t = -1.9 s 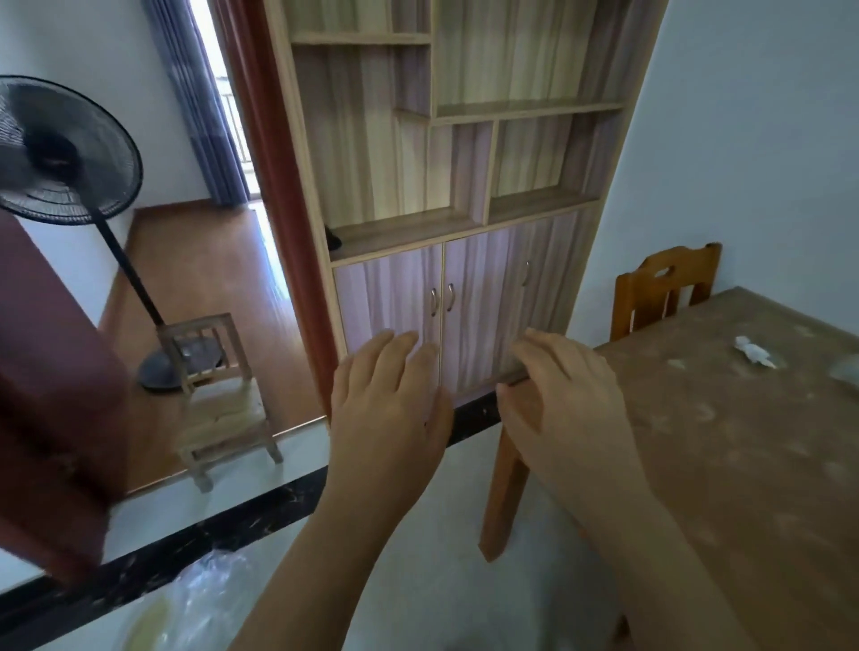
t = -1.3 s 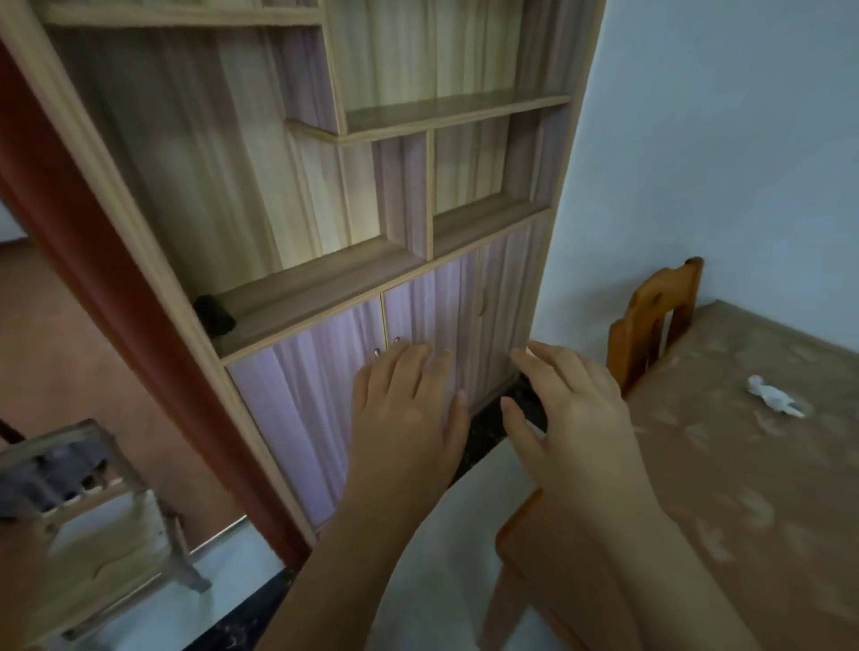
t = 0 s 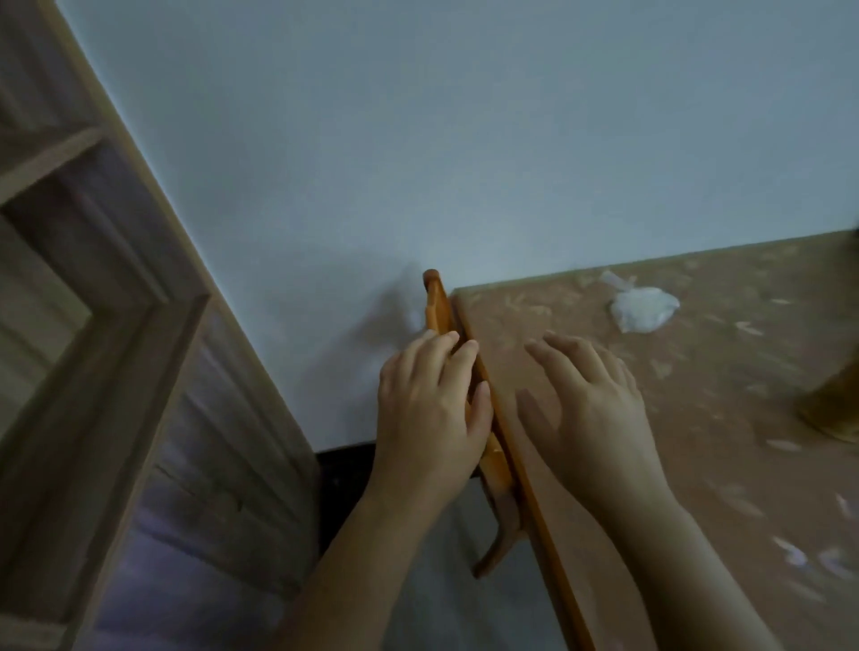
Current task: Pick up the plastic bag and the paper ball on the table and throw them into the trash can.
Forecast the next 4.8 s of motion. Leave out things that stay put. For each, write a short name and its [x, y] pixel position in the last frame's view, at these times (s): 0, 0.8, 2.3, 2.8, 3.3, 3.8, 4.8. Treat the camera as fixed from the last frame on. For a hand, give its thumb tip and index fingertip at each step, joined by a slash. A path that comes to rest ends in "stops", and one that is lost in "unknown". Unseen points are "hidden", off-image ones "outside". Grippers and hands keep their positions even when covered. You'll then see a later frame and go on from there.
crumpled white paper ball: [586, 365] [586, 365] [590, 363] [583, 346] [593, 320] [601, 343] hidden
knotted translucent plastic bag: [642, 307] [642, 307] [642, 298] [637, 300] [633, 324] [655, 365] hidden
left hand: [482, 378]/[469, 344] [560, 307]/[564, 301] [583, 366]/[586, 360] [574, 350]/[580, 344] [584, 325]/[590, 315] [597, 348]/[603, 333] unknown
right hand: [523, 390]/[534, 347] [592, 329]/[609, 303] [618, 313]/[633, 299] [629, 313]/[631, 313] [648, 327]/[646, 331] [670, 373]/[667, 372] unknown

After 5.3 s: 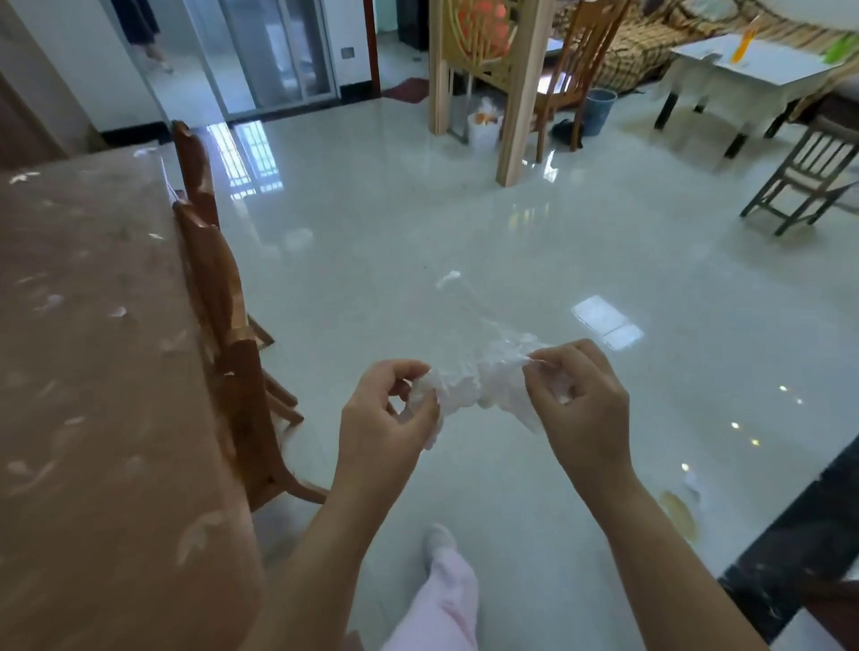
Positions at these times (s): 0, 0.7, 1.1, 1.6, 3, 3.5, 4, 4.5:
crumpled white paper ball: [447, 391] [442, 161] [418, 86] [304, 55] [107, 13] outside outside outside
knotted translucent plastic bag: [513, 375] [477, 161] [441, 93] [325, 60] [121, 14] [3, 13] outside outside
left hand: [440, 388]/[432, 370] [436, 169]/[436, 150] [412, 93]/[412, 75] [301, 64]/[296, 46] [105, 22]/[98, 5] outside outside outside
right hand: [532, 368]/[528, 366] [488, 151]/[487, 150] [451, 84]/[448, 84] [328, 52]/[327, 52] [123, 6]/[121, 5] [4, 5]/[2, 4] outside outside

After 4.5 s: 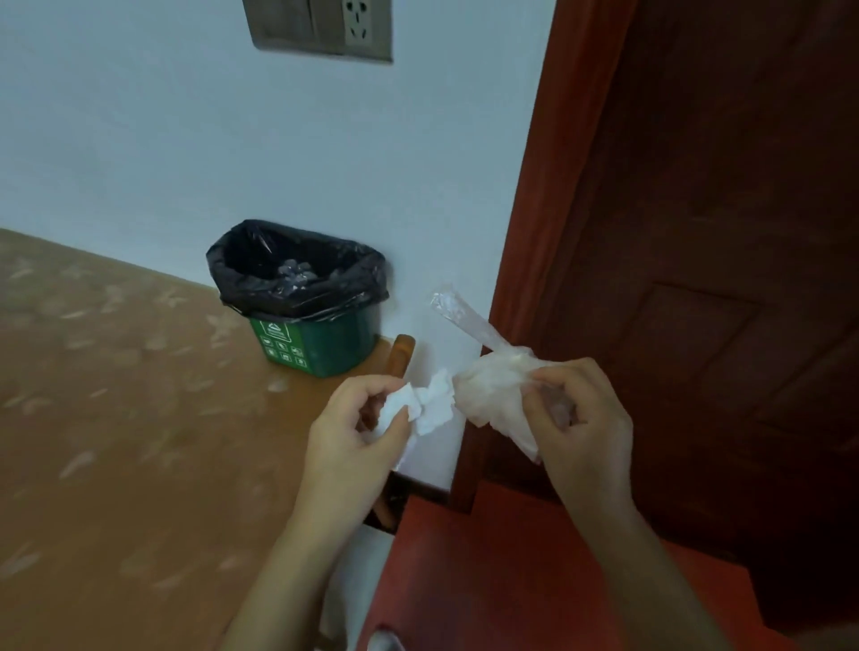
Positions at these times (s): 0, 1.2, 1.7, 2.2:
crumpled white paper ball: [419, 407] [231, 247] [253, 245] [310, 266]
knotted translucent plastic bag: [502, 388] [259, 224] [260, 248] [260, 248]
left hand: [409, 411]/[411, 388] [223, 258]/[220, 235] [246, 252]/[241, 236] [299, 258]/[283, 245]
right hand: [526, 386]/[521, 381] [271, 208]/[267, 206] [280, 249]/[276, 235] [318, 244]/[317, 238]

